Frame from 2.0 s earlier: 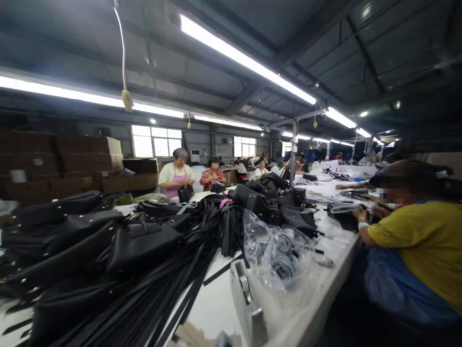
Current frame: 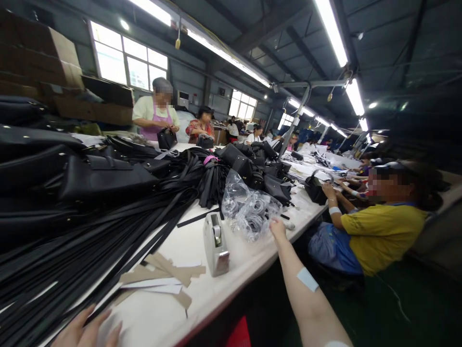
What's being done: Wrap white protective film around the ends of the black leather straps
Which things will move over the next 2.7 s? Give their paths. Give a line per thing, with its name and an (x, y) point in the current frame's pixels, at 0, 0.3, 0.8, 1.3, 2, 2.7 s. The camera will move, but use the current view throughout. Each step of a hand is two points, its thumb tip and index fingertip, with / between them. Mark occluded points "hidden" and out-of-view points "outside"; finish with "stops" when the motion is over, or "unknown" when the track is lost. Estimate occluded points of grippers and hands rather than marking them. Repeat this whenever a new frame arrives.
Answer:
bunch of brown and white cardboard strips: (162, 280) (162, 280) (151, 288) (163, 285) (147, 286) (137, 277)
right hand: (271, 217)/(273, 217) (273, 223)/(278, 215) (226, 288)/(223, 284) (207, 320)/(205, 298) (159, 298)/(166, 265) (154, 298)/(151, 267)

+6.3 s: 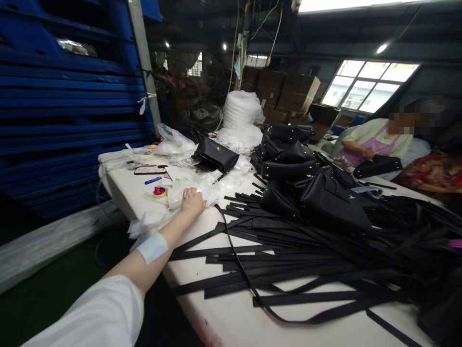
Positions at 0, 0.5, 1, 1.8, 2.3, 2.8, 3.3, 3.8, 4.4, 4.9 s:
long stack of white film sleeves: (202, 196) (201, 200) (203, 207) (244, 330) (216, 297) (217, 196) (209, 221) stops
small yellow ring with magenta pad: (160, 193) (160, 193) (160, 193) (160, 193) (160, 193) (160, 193) (158, 192) (184, 229) (238, 306) (236, 310)
left hand: (205, 200)/(203, 196) (210, 211)/(210, 206) (219, 211)/(215, 211) outside unknown

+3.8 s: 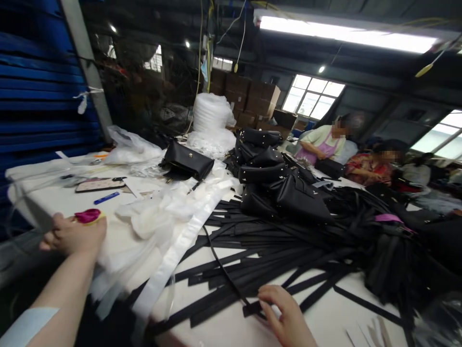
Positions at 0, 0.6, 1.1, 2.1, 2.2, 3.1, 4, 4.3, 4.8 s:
single translucent white film sleeve: hidden hidden hidden (152, 336) outside outside outside (220, 336) outside
small yellow ring with magenta pad: (158, 254) (229, 324) (228, 327) hidden hidden (231, 331) stops
right hand: (265, 302)/(259, 299) outside/(233, 330) (229, 338)/(224, 319) (170, 333)/(168, 323) (178, 325)/(181, 304) outside outside/(230, 324) (233, 344)/outside (237, 336)/(240, 343)

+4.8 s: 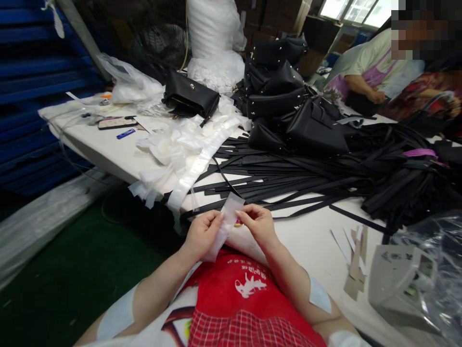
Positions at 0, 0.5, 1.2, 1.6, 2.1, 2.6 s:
single translucent white film sleeve: (226, 222) (225, 218) (230, 220) (231, 228) (244, 247) (241, 252)
left hand: (223, 215)/(224, 224) (214, 211)/(215, 200) (232, 228)/(239, 231) (235, 235)/(242, 236) (239, 249)/(243, 249) (239, 262)/(242, 251)
right hand: (236, 213)/(239, 218) (239, 212)/(241, 214) (235, 219)/(240, 223) (233, 232)/(237, 229) (245, 236)/(243, 226) (233, 238)/(242, 242)

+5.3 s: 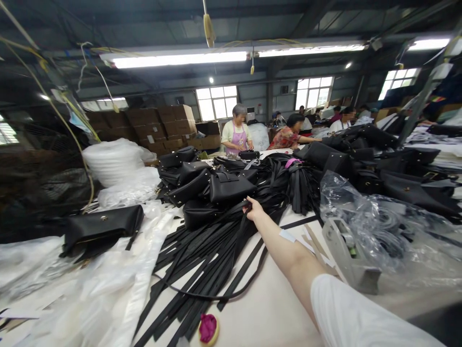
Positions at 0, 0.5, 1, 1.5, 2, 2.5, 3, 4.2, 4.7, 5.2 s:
single translucent white film sleeve: hidden hidden outside outside outside outside outside (266, 337) outside outside
black leather strap: (247, 208) (233, 236) (276, 281) (241, 264) (241, 267) (240, 269) (238, 273) (267, 274) (256, 278) (257, 264)
right hand: (248, 195)/(246, 196) (226, 213)/(220, 220) (239, 321)/(231, 327) (223, 283)/(223, 282) (222, 289)/(223, 288) (221, 290)/(223, 290) (223, 284)/(219, 290) (259, 223)/(248, 240) (256, 238)/(245, 247) (245, 280)/(245, 283)

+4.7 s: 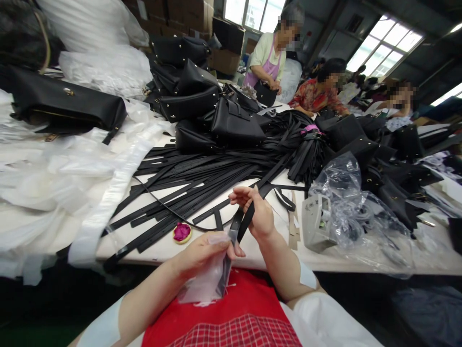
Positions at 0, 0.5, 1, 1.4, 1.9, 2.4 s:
single translucent white film sleeve: (211, 272) (212, 260) (199, 254) (192, 258) (200, 258) (201, 237)
black leather strap: (244, 218) (245, 206) (250, 216) (241, 212) (233, 213) (219, 212)
left hand: (228, 240)/(231, 261) (222, 246)/(225, 260) (209, 247)/(213, 258) (210, 246)/(211, 258) (212, 246)/(216, 262) (204, 237)/(207, 248)
right hand: (257, 184)/(240, 187) (229, 214)/(226, 216) (285, 182)/(269, 188) (274, 186)/(257, 190) (253, 188)/(238, 195) (219, 212)/(211, 218)

